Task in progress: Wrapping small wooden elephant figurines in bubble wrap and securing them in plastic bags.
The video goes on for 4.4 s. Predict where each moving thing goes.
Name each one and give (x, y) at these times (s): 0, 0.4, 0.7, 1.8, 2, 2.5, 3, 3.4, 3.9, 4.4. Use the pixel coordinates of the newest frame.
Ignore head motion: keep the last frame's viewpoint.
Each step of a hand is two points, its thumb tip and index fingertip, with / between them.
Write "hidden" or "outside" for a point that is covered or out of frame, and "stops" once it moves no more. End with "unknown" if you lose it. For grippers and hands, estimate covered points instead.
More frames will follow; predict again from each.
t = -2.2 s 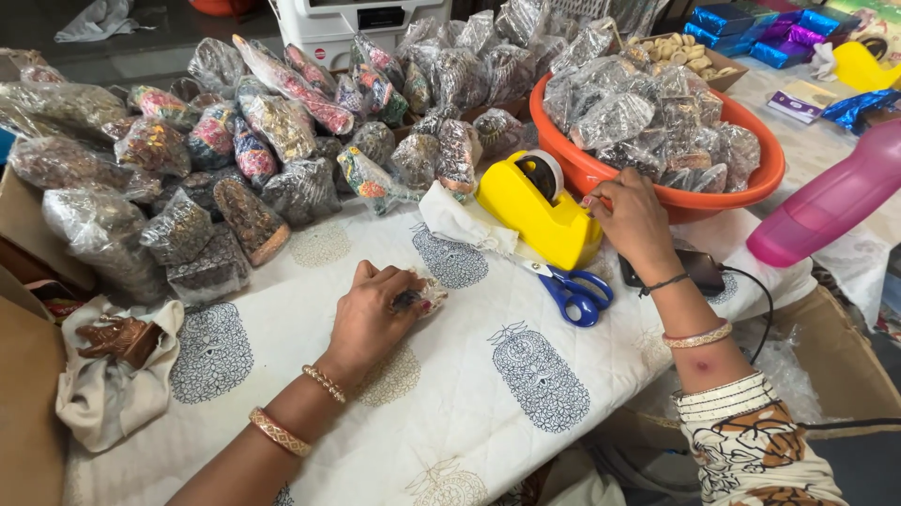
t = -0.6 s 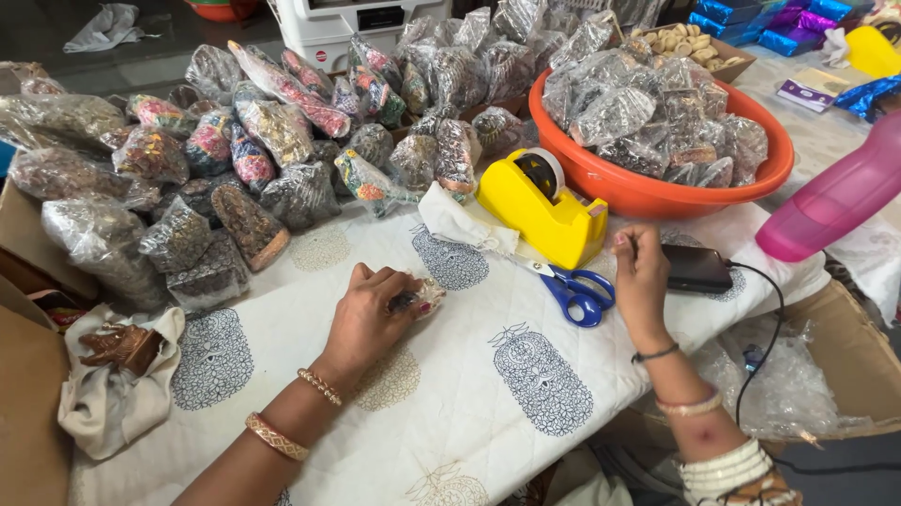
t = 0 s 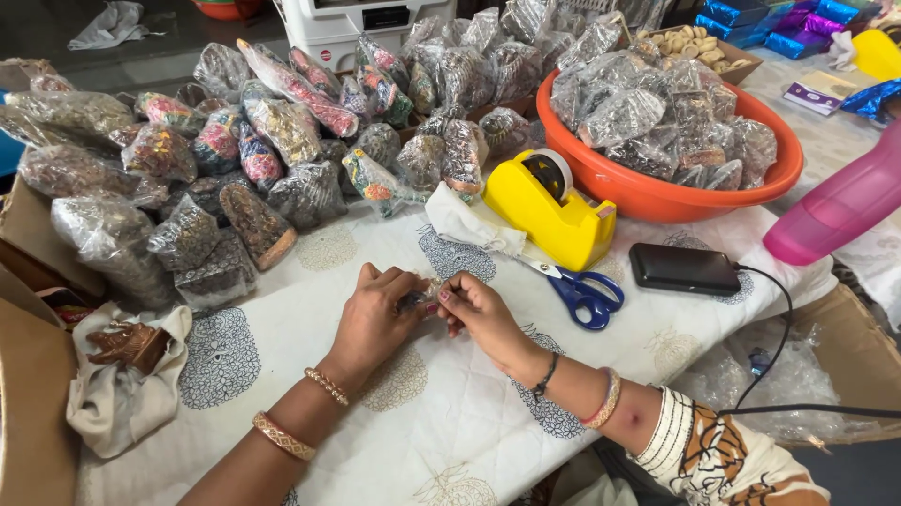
left hand: (425, 312)/(423, 287) (427, 313)/(425, 288) (428, 316)/(426, 288) (422, 311)/(421, 286) (425, 312)/(421, 286) (421, 315)/(419, 276) (416, 320)/(417, 274) (412, 323)/(419, 289) stops
right hand: (444, 297)/(443, 302) (438, 304)/(442, 304) (436, 304)/(442, 295) (446, 316)/(446, 306) (441, 312)/(448, 304) (441, 325)/(435, 285) (437, 329)/(427, 290) (435, 332)/(430, 285) (571, 188)/(581, 185) (592, 195)/(600, 198)

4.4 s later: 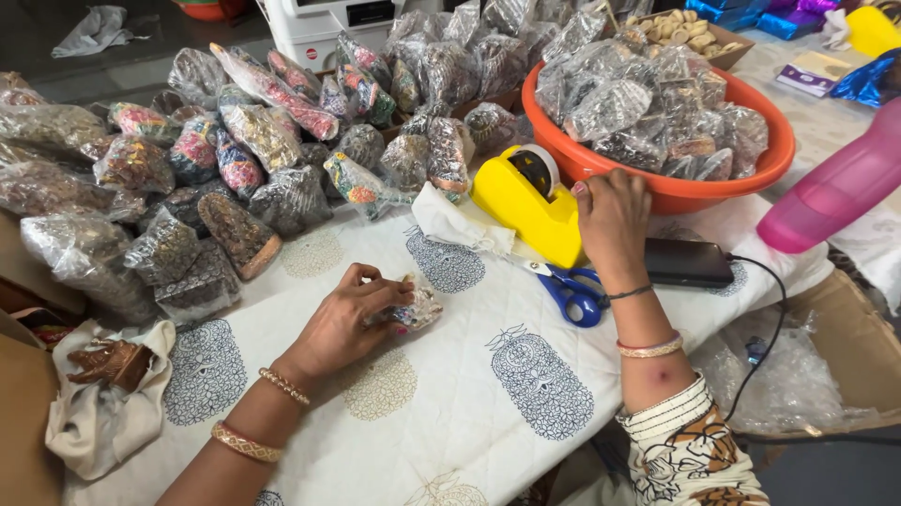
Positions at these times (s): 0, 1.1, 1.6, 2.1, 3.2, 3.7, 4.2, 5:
right hand: (577, 187)/(586, 190) (586, 189)/(593, 177) (599, 205)/(612, 193) (603, 213)/(617, 203) (500, 260)/(505, 256) (409, 296)/(410, 281) (409, 296)/(412, 264) (407, 291)/(415, 278)

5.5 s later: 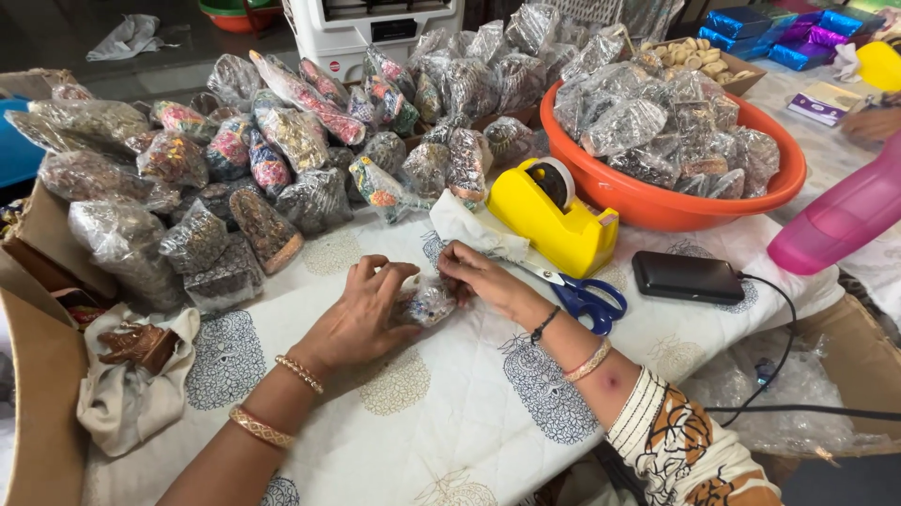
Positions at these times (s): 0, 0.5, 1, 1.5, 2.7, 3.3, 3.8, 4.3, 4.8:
colorful plastic-wrapped elephant figurine: (428, 301) (401, 282) (408, 295) (409, 272) (454, 70) (432, 100) (428, 106) (423, 106) (418, 106)
left hand: (417, 332)/(414, 270) (386, 276)/(395, 269) (394, 277)/(397, 274) (388, 271)/(393, 266) (393, 288)/(394, 281) stops
right hand: (445, 259)/(444, 271) (442, 282)/(447, 270) (419, 295)/(408, 264) (426, 281)/(422, 244) (448, 78)/(467, 60) (426, 97)/(456, 92) (419, 105)/(451, 104) (424, 108)/(451, 96) (408, 122)/(431, 104)

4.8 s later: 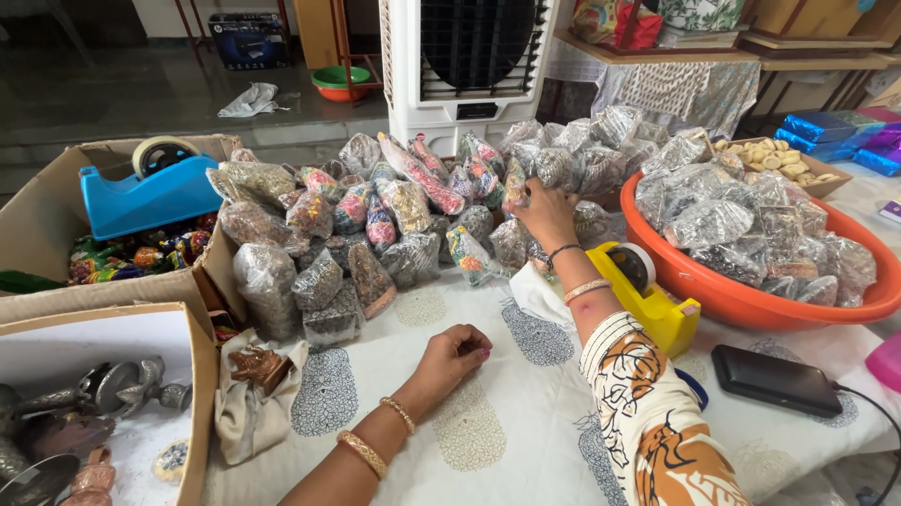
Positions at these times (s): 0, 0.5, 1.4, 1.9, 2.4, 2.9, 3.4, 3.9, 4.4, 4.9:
colorful plastic-wrapped elephant figurine: (515, 187) (524, 177) (524, 172) (525, 177) (540, 193) stops
small white cloth: (538, 294) (538, 294) (538, 294) (538, 294) (555, 306) (532, 296) (556, 307) (589, 322) (639, 346) (639, 346)
left hand: (488, 354)/(488, 352) (491, 353)/(491, 350) (492, 353)/(492, 350) (491, 354)/(492, 350) (502, 375)/(493, 340) outside (489, 430)/(482, 421) (463, 412)/(449, 408) (457, 417)/(441, 411) (464, 411)/(450, 401)
right hand: (506, 200)/(527, 186) (527, 170)/(549, 157) (527, 179)/(542, 160) (536, 182)/(547, 156) (533, 297)/(539, 277) (531, 314)/(535, 299) (526, 323)/(545, 332) (531, 338)/(532, 293) outside outside

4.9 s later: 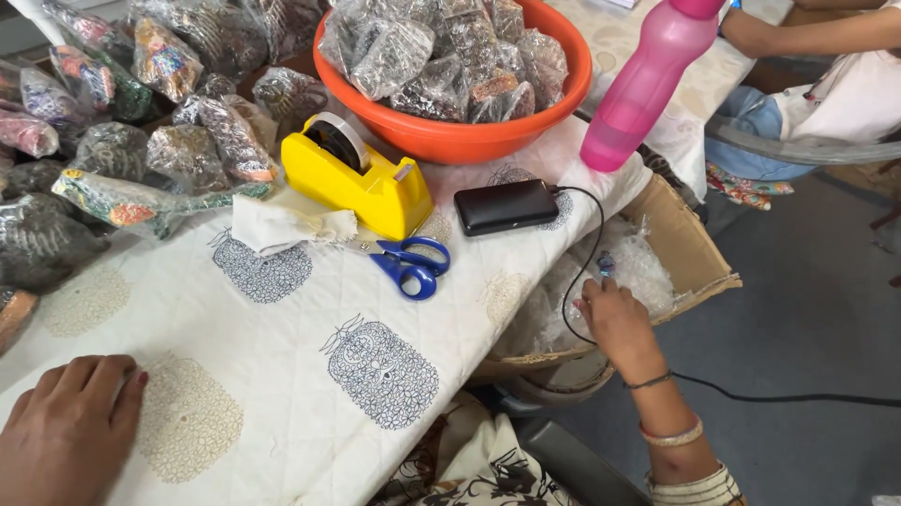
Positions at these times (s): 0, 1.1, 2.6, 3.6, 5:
clear empty plastic bag: hidden (512, 300) (176, 338) (165, 349) (183, 331)
left hand: (138, 380)/(122, 377) (232, 388)/(233, 373) (121, 349)/(125, 335) (89, 357)/(75, 341) (153, 359)/(163, 350)
right hand: (574, 304)/(590, 297) (513, 301)/(519, 273) (179, 312)/(162, 305) (240, 351)/(206, 339) (224, 301)/(199, 300)

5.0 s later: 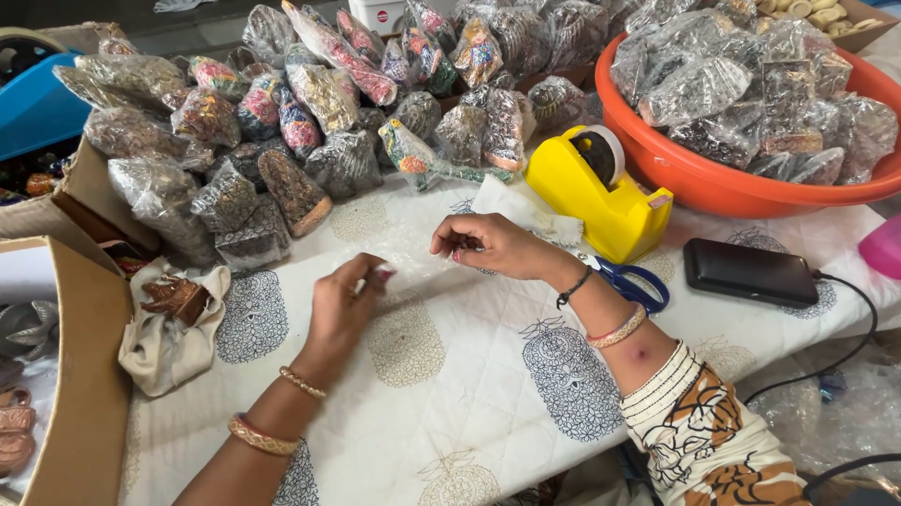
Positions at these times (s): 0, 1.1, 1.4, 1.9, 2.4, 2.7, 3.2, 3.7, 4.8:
clear empty plastic bag: (415, 270) (400, 263) (402, 275) (397, 266) (408, 270) (425, 270) (425, 271) (428, 271) (449, 284)
left hand: (385, 282)/(392, 278) (356, 255)/(371, 269) (352, 253)/(363, 277) (347, 249)/(357, 266) (356, 258)/(366, 265) (381, 270)/(386, 274) (385, 269)/(388, 274) (386, 269)/(391, 275) (417, 290)/(411, 292)
right hand: (454, 259)/(438, 251) (439, 262)/(429, 246) (440, 250)/(440, 250) (447, 233)/(443, 232) (527, 160)/(530, 147) (559, 148)/(569, 134) (552, 165)/(555, 147) (555, 147)/(554, 148) (440, 243)/(445, 248)

